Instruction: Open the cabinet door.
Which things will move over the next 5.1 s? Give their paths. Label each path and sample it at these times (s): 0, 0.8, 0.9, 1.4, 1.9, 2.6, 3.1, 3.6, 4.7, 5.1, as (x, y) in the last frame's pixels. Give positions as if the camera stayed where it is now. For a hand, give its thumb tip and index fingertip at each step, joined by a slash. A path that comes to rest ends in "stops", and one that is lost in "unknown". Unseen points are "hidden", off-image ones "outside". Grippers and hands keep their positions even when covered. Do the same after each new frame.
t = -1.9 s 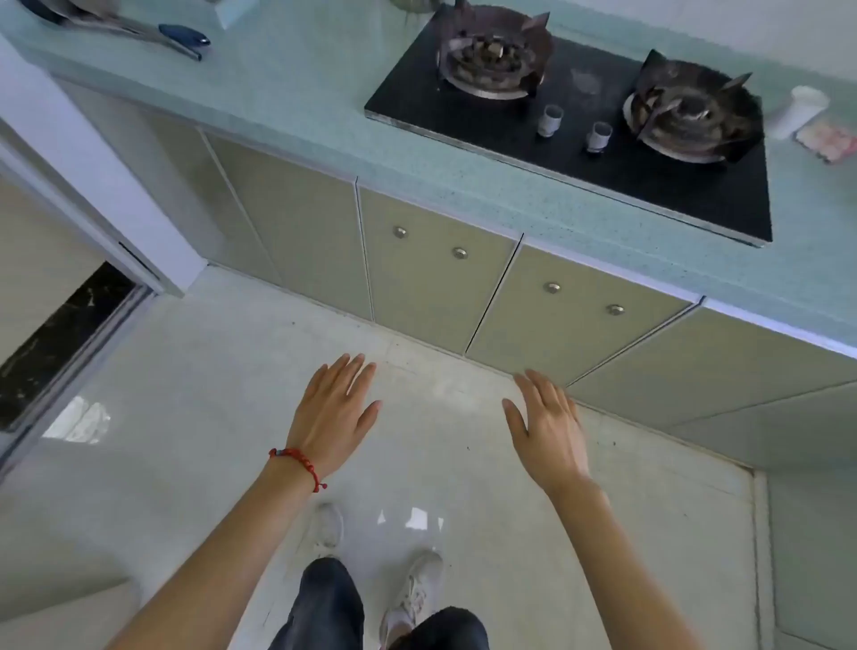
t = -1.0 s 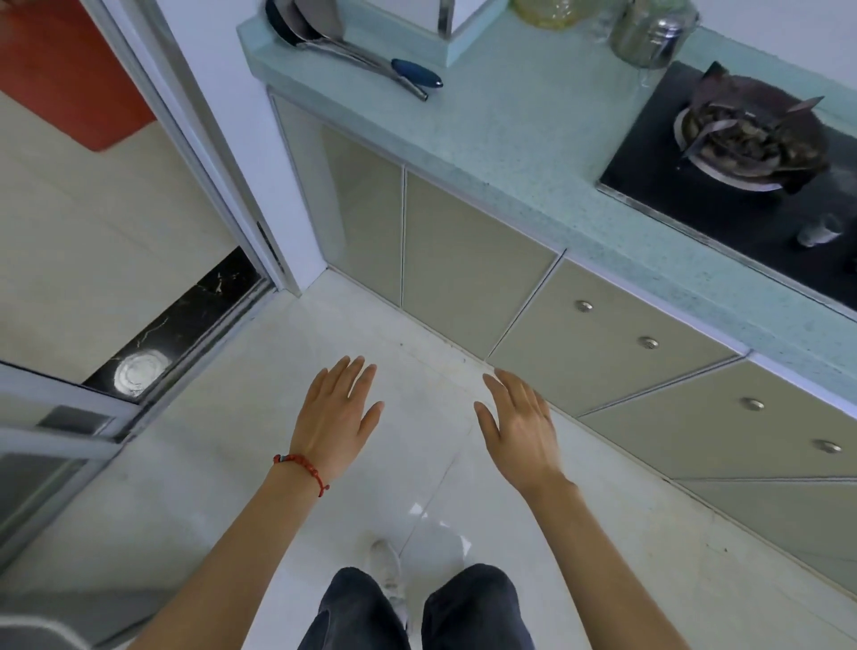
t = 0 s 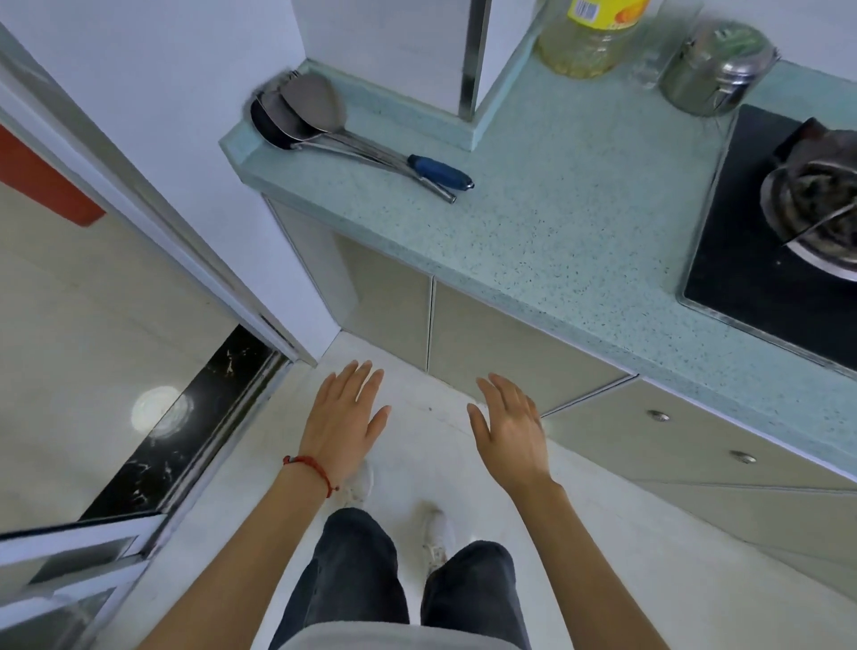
narrow olive cabinet door: (375, 295) (375, 295) (375, 295) (364, 288) (364, 289) (334, 286) (317, 289) (299, 297) (279, 308) (272, 309)
wide olive cabinet door: (516, 351) (516, 351) (516, 351) (515, 360) (513, 361) (531, 383) (525, 400) (529, 422) (527, 460) (547, 471)
left hand: (383, 406)/(370, 389) (377, 302)/(378, 286) (380, 295)/(383, 282) (402, 267)/(405, 262) (411, 269)/(416, 261) (366, 308)/(366, 309) (332, 332)/(326, 332) (278, 351)/(275, 351) (190, 362)/(200, 355) (173, 363)/(167, 374)
right hand: (475, 405)/(481, 393) (442, 326)/(456, 317) (445, 317)/(456, 308) (454, 292)/(453, 281) (444, 296)/(451, 283) (427, 346)/(427, 351) (428, 389)/(432, 398) (438, 447)/(442, 460) (495, 551)/(486, 568) (524, 585)/(534, 582)

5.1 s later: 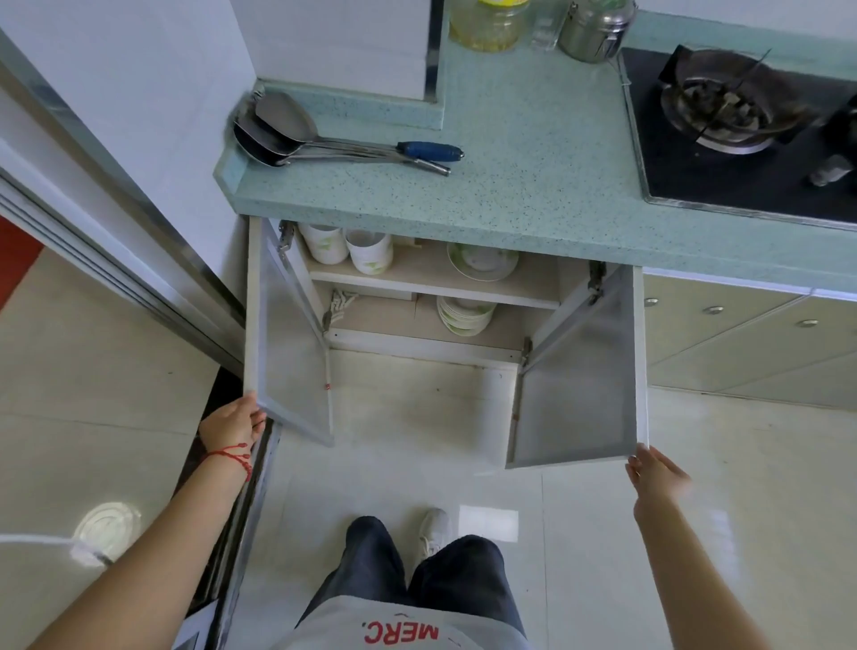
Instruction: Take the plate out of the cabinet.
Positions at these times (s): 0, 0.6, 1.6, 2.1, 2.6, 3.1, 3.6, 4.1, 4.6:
narrow olive cabinet door: (287, 335) (352, 347) stops
wide olive cabinet door: (587, 378) (633, 419) stops
left hand: (259, 394)/(263, 404) (407, 412)/(394, 393) (438, 330)/(428, 323) (446, 331)/(437, 325) (446, 329)/(439, 320) (446, 330)/(440, 321) (451, 317)/(445, 307) (452, 305)/(444, 294) (452, 306)/(445, 295)
right hand: (635, 447)/(638, 444) (509, 423)/(517, 405) (499, 338)/(507, 325) (496, 335)/(502, 334) (486, 334)/(491, 326) (478, 332)/(483, 324) (480, 321)/(485, 315) (482, 309)/(486, 305) (480, 312)/(488, 304)

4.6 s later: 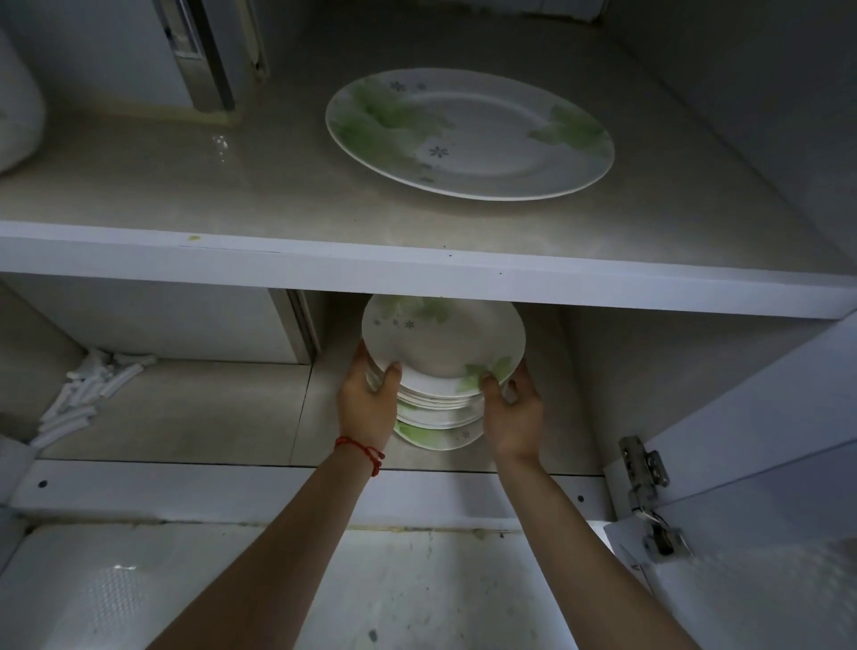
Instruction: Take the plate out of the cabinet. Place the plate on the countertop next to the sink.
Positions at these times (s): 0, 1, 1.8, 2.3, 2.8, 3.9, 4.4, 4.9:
white plate with green leaf pattern: (443, 340) (444, 364) (454, 408) (441, 433) (415, 504) hidden hidden hidden
left hand: (397, 362)/(376, 333) (395, 400)/(373, 365) (369, 401)/(364, 380) (351, 425)/(349, 402) (312, 495)/(307, 471) unknown
right hand: (483, 375)/(500, 350) (494, 406)/(500, 372) (524, 432)/(532, 387) (515, 428)/(522, 414) (510, 495)/(518, 481) unknown

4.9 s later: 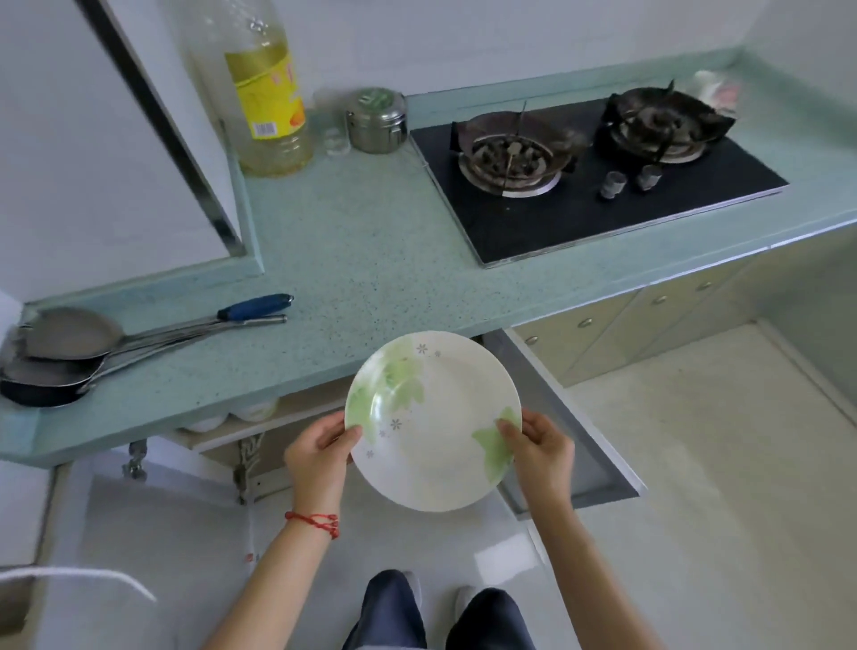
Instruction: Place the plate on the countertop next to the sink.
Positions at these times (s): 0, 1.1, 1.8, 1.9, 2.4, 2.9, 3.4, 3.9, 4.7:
white plate with green leaf pattern: (433, 421) (835, 633) outside outside outside outside outside outside outside
left hand: (361, 428)/(359, 409) (732, 534)/(739, 515) outside outside outside outside outside outside outside
right hand: (500, 425)/(503, 417) outside outside outside outside outside outside outside outside

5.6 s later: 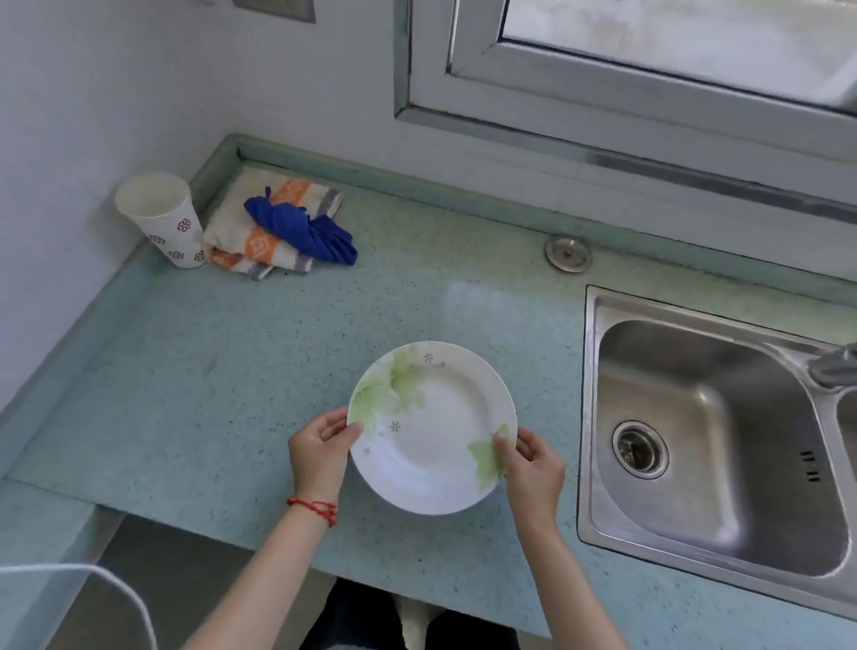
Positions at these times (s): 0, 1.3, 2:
white plate with green leaf pattern: (431, 428) (423, 384) (423, 375)
left hand: (360, 426)/(355, 410) (358, 385)/(352, 371) (358, 374)/(345, 360)
right hand: (497, 434)/(501, 428) (481, 388)/(484, 383) (482, 380)/(486, 376)

